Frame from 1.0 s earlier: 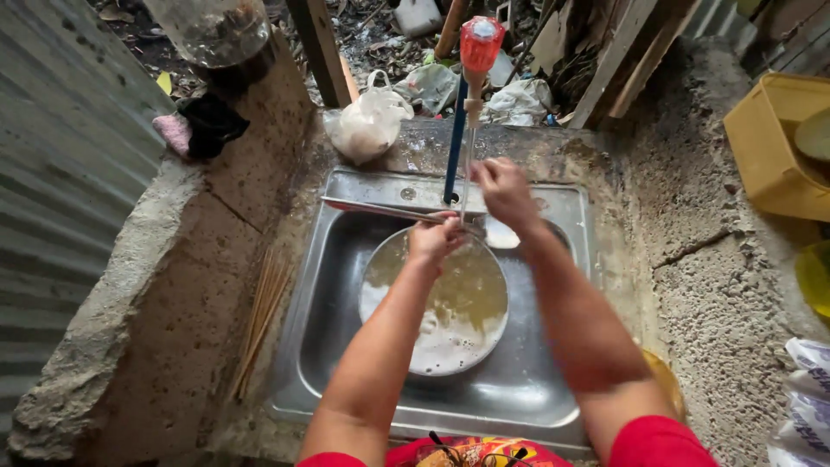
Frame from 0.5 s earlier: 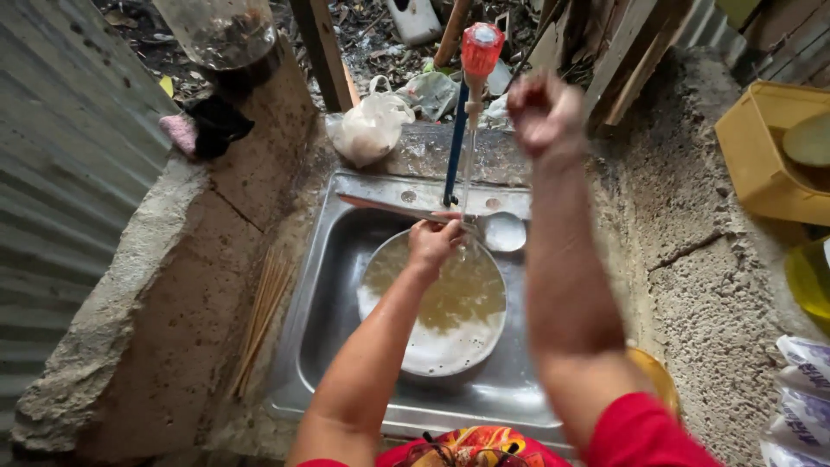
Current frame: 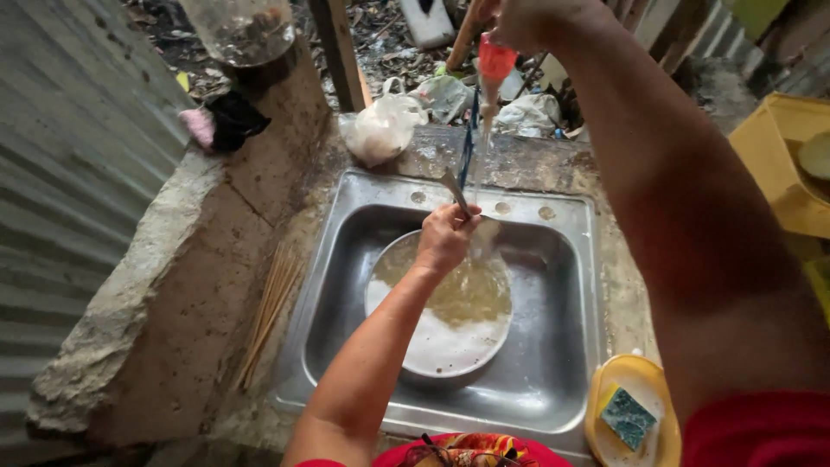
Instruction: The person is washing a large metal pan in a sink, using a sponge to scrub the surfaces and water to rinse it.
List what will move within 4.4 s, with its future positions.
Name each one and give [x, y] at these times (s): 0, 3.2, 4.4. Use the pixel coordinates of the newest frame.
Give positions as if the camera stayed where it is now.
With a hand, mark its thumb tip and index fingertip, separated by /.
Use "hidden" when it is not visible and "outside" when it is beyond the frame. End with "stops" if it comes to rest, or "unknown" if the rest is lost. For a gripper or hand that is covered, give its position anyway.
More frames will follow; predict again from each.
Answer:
large metal pan with tubular handle: [438, 305] [438, 305] [428, 290]
yellow and green sponge: [626, 418] hidden [596, 391]
long metal ladle: [462, 205] outside hidden
left hand: [479, 215]/[481, 210] outside [373, 352]/[376, 336]
right hand: [500, 50]/[483, 31] [466, 333]/[453, 328] [595, 388]/[599, 379]

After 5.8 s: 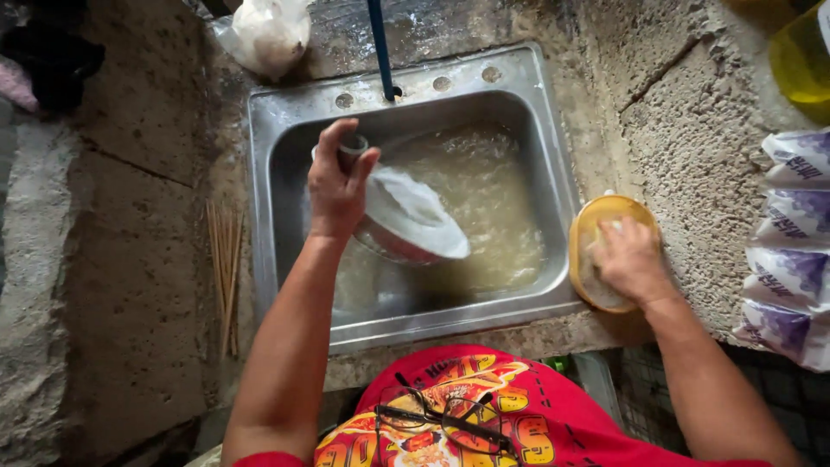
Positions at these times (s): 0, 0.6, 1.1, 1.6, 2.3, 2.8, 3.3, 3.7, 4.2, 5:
large metal pan with tubular handle: [396, 215] [373, 205] [368, 218] [390, 198] [256, 224] [231, 230] [292, 245] [378, 242] [391, 229] [390, 218]
yellow and green sponge: [607, 243] [616, 217] [607, 221] [512, 170] [233, 157] [233, 157] [233, 157] [378, 211] [389, 273] [394, 258]
left hand: [376, 152]/[354, 129] [349, 97]/[323, 94] [315, 112]/[300, 132] [333, 145]/[315, 159] [157, 342]/[108, 344] [137, 382]/[60, 385] [161, 349]/[134, 353] [340, 257]/[329, 257] [362, 250]/[358, 262] [371, 244]/[366, 255]
right hand: [598, 239]/[600, 227] [588, 224]/[596, 212] [603, 215]/[609, 225] [519, 145]/[510, 151] [432, 247]/[425, 241] [414, 256]/[408, 243] [447, 171]/[444, 168] [385, 216]/[391, 188] [410, 289]/[396, 277] [402, 283]/[403, 273]

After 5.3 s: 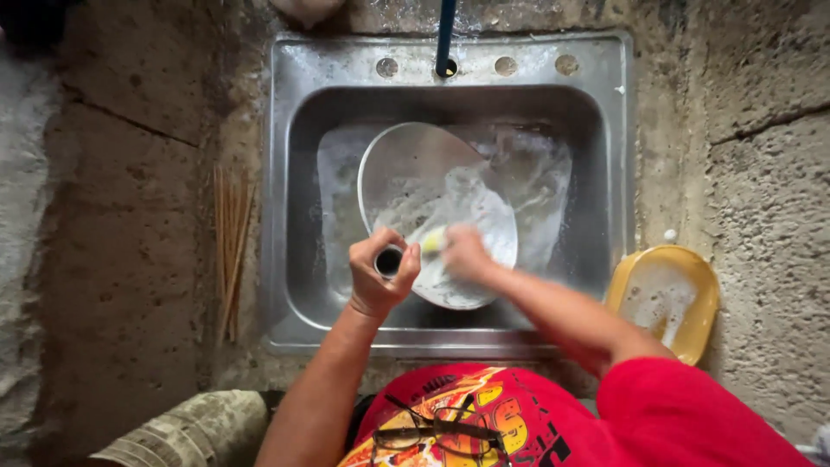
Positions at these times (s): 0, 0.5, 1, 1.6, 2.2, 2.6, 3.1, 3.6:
large metal pan with tubular handle: [437, 215] [435, 217] [430, 234] [426, 229] [421, 222] [422, 229] [423, 224] [420, 219]
yellow and green sponge: [438, 243] [438, 247] [421, 191] [354, 219] [412, 273] [349, 209] [370, 187] [411, 158]
left hand: [415, 244]/[406, 255] [411, 237]/[400, 249] [395, 252]/[386, 265] [387, 246]/[378, 261] [397, 241]/[387, 253] [389, 234]/[380, 248] [405, 254]/[390, 265] [408, 258]/[394, 269]
right hand: [444, 244]/[447, 240] [439, 250]/[443, 244] [415, 199]/[417, 199] [357, 233]/[354, 215] [406, 267]/[399, 263] [382, 201]/[384, 192] [376, 197]/[382, 189] [405, 172]/[410, 171]

